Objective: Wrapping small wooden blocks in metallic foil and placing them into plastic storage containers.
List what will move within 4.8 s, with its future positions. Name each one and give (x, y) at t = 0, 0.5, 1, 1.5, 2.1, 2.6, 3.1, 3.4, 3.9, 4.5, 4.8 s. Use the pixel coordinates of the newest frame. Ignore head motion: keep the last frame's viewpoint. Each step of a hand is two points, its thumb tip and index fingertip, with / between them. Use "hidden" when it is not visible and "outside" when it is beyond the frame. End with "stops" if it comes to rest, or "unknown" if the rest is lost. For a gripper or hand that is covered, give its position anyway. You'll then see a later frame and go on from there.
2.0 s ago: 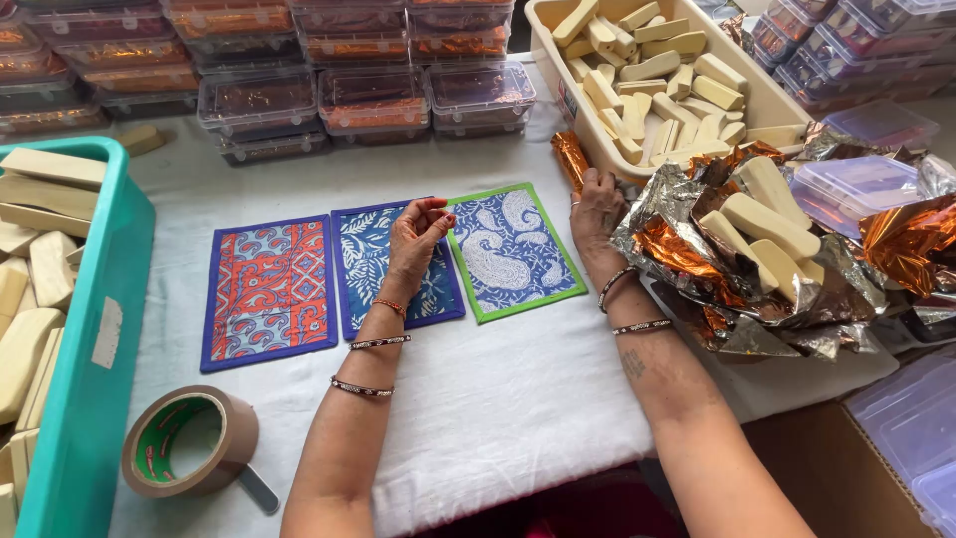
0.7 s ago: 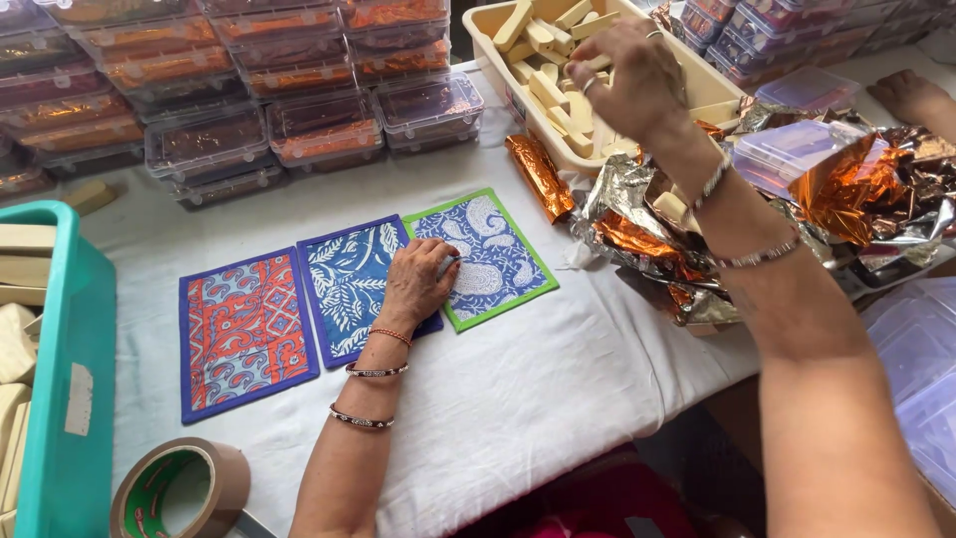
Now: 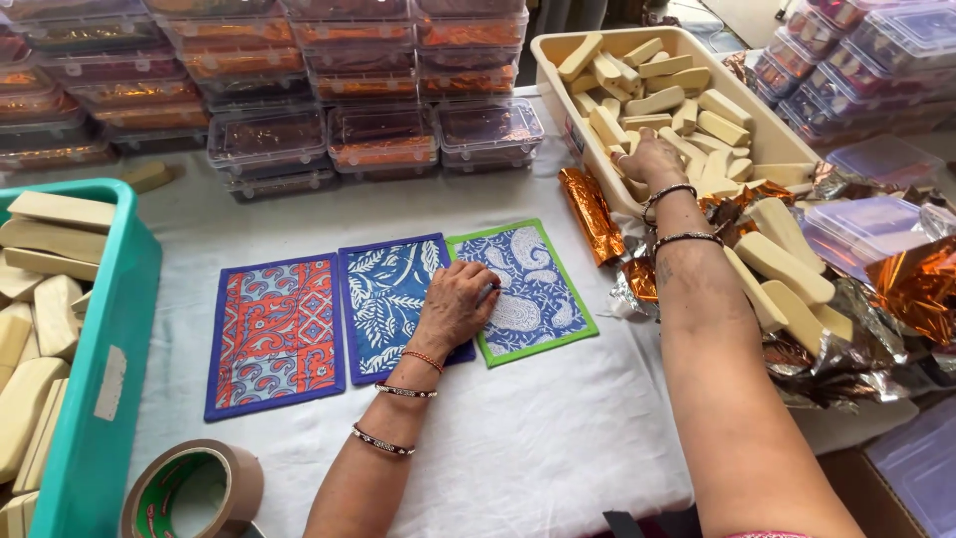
pale wooden block: hidden hidden hidden (607, 80) (485, 269) (485, 270) hidden hidden hidden hidden hidden
pale wooden block: hidden hidden hidden (603, 117) (489, 299) (490, 302) (473, 308) hidden hidden hidden hidden
white wiping cloth: (620, 302) (620, 302) (620, 302) hidden hidden hidden (474, 272) (473, 277) (498, 270) (487, 301) (511, 278)
left hand: (497, 294)/(495, 283) (498, 291)/(496, 279) (498, 292)/(497, 278) (500, 285)/(496, 258) (504, 298)/(477, 261) (496, 309)/(477, 257) (498, 308)/(460, 245) (484, 302)/(454, 232) (494, 298)/(495, 253) (480, 284)/(483, 272) (516, 319)/(494, 258)
right hand: (611, 158)/(647, 130) (645, 151)/(670, 141) (626, 165)/(674, 138) (601, 123)/(622, 94) (582, 236)/(572, 217) (617, 264)/(617, 252) (513, 267)/(501, 250) (477, 290)/(480, 271) (502, 274)/(511, 252) (479, 318)/(486, 270) (514, 265)/(517, 236)

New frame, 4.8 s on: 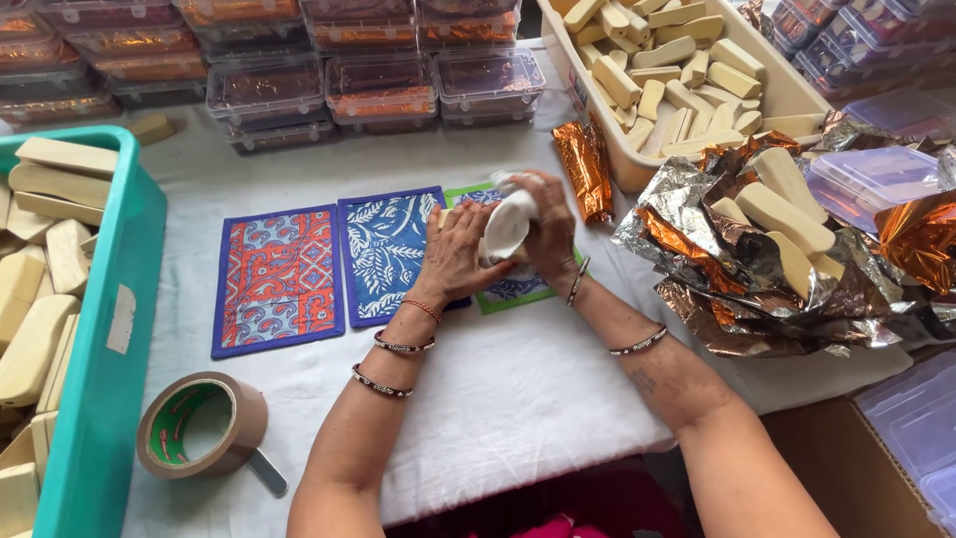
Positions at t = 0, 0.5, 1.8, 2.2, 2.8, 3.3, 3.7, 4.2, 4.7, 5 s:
pale wooden block: hidden (490, 206) (489, 210) (482, 215) (469, 227) (484, 218) (482, 219) (509, 206) (496, 216) (493, 217)
white wiping cloth: (508, 220) (457, 256) (521, 195) (518, 198) (478, 229) (504, 206) (506, 208) (472, 246) (521, 209) (502, 225)
left hand: (513, 264)/(492, 203) (484, 241)/(448, 186) (484, 226)/(455, 208) (462, 231)/(466, 208) (497, 246)/(460, 181) (473, 215)/(477, 210) (493, 235)/(478, 208) (486, 244)/(473, 216) (493, 234)/(479, 220) (488, 233)/(479, 218)
right hand: (512, 209)/(514, 178) (472, 261)/(457, 216) (541, 204)/(535, 176) (538, 202)/(528, 173) (490, 229)/(482, 207) (531, 200)/(521, 176) (522, 215)/(513, 192) (488, 246)/(468, 208) (537, 210)/(527, 184) (533, 198)/(522, 168)

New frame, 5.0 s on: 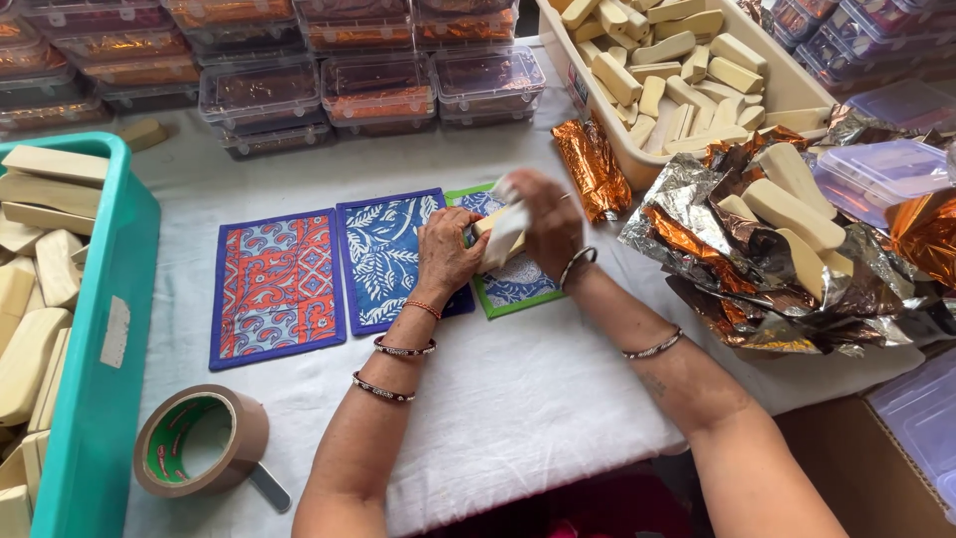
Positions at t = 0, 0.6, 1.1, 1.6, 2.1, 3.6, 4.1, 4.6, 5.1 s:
pale wooden block: (494, 220) (501, 219) (487, 229) (514, 207) (485, 226) (485, 224) (514, 203) (493, 224) (488, 220)
white wiping cloth: (506, 229) (529, 198) (516, 204) (470, 253) (518, 208) (514, 206) (475, 252) (513, 212) (515, 211)
left hand: (490, 235)/(480, 221) (483, 221)/(473, 229) (494, 232)/(477, 210) (486, 253)/(471, 197) (488, 240)/(476, 207) (492, 243)/(470, 197) (489, 259)/(469, 196) (484, 225)/(482, 215) (495, 238)/(479, 218)
right hand: (535, 200)/(524, 170) (548, 199)/(542, 168) (540, 211)/(524, 185) (471, 254)/(472, 210) (542, 214)/(530, 183) (536, 209)/(524, 188) (474, 267)/(468, 227) (531, 203)/(527, 176) (529, 209)/(518, 185)

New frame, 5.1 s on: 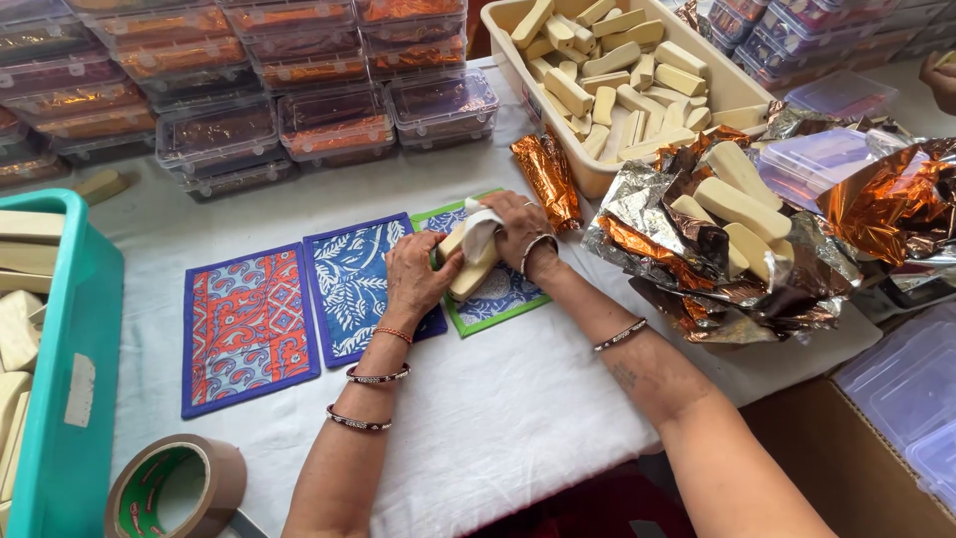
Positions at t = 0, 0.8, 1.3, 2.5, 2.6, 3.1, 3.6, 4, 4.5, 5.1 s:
pale wooden block: (454, 241) (453, 244) hidden (454, 243) (453, 241) (471, 225) (448, 246) (460, 242) stops
white wiping cloth: (480, 229) (472, 245) (450, 269) (480, 237) (482, 232) (448, 271) (468, 240) (479, 237) (443, 283) (498, 223)
left hand: (463, 257)/(446, 239) (453, 263)/(445, 240) (456, 262)/(440, 237) (449, 253)/(441, 237) (452, 253)/(443, 229) (443, 261)/(437, 236) (452, 254)/(441, 242) (447, 245)/(438, 243) (441, 257)/(439, 241) (460, 266)/(443, 247)
right hand: (493, 225)/(480, 203) (477, 241)/(466, 217) (455, 253)/(451, 211) (486, 232)/(475, 213) (497, 229)/(485, 205) (452, 292)/(438, 248) (491, 225)/(478, 200) (489, 233)/(478, 217) (445, 286)/(434, 239) (516, 223)/(506, 202)

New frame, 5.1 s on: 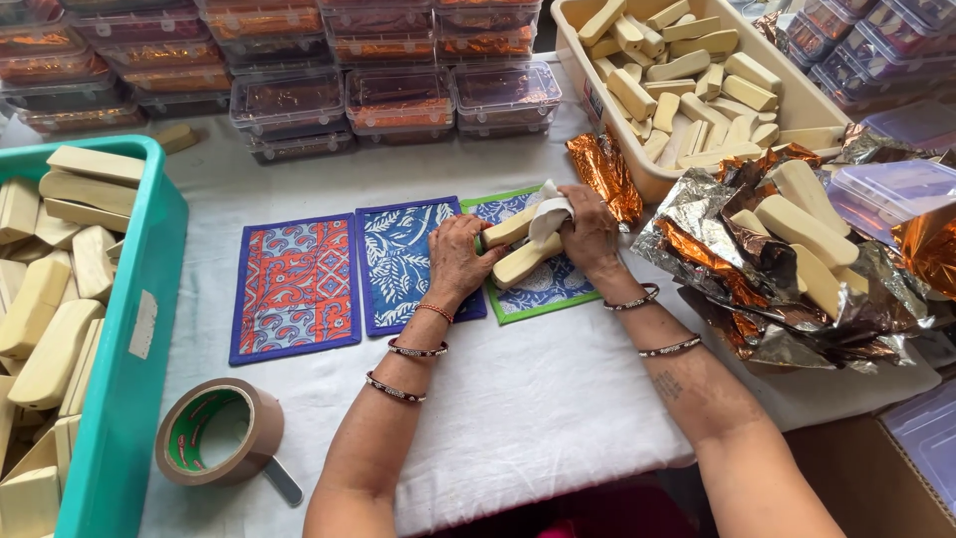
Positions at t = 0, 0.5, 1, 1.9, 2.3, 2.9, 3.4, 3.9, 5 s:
pale wooden block: (512, 227) (496, 234) (496, 236) (508, 232) (513, 230) (528, 214) (502, 223) (505, 228) (464, 203)
pale wooden block: (526, 260) (526, 260) (526, 260) (526, 260) (526, 260) (526, 260) (526, 260) (526, 260) (503, 229)
white wiping cloth: (548, 214) (509, 249) (512, 244) (500, 255) (545, 218) (489, 261) (531, 216) (539, 217) (525, 238)
right hand: (566, 215)/(560, 193) (510, 253)/(505, 220) (526, 218)/(522, 193) (497, 270)/(492, 230) (563, 218)/(553, 198) (494, 274)/(486, 235) (551, 208)/(547, 182) (559, 222)/(547, 201) (530, 227)/(526, 213)

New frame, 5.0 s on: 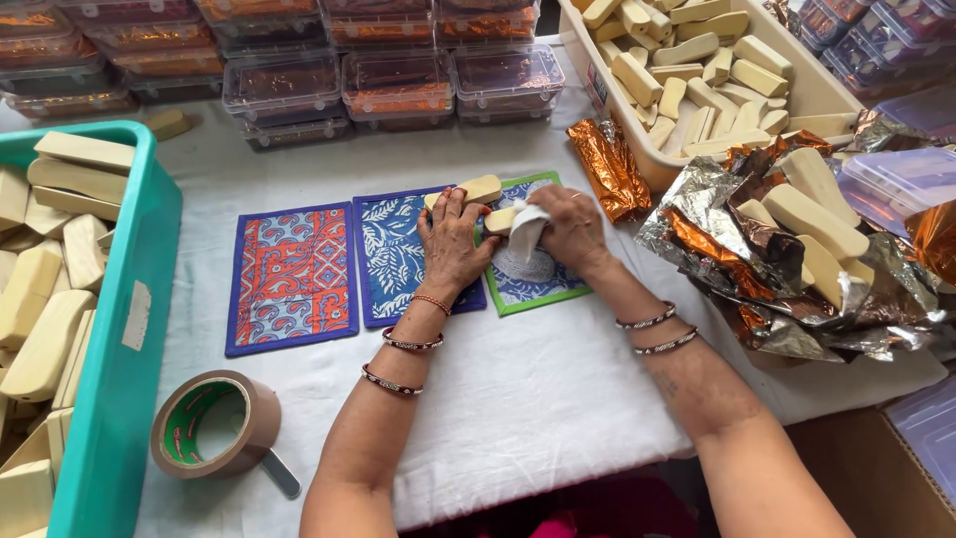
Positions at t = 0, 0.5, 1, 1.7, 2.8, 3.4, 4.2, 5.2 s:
white wiping cloth: (527, 229) (496, 252) (527, 223) (535, 218) (528, 223) (500, 250) (510, 240) (539, 213)
left hand: (500, 242)/(486, 212) (505, 238)/(483, 221) (498, 247)/(486, 226) (504, 243)/(484, 235) (507, 247)/(489, 220) (498, 241)/(488, 218) (489, 223)/(484, 222) (498, 228)/(488, 223)
right hand: (532, 218)/(528, 203) (507, 238)/(499, 206) (538, 219)/(535, 195) (542, 212)/(539, 188) (541, 220)/(538, 197) (505, 248)/(493, 216) (511, 238)/(506, 203) (542, 213)/(546, 192)

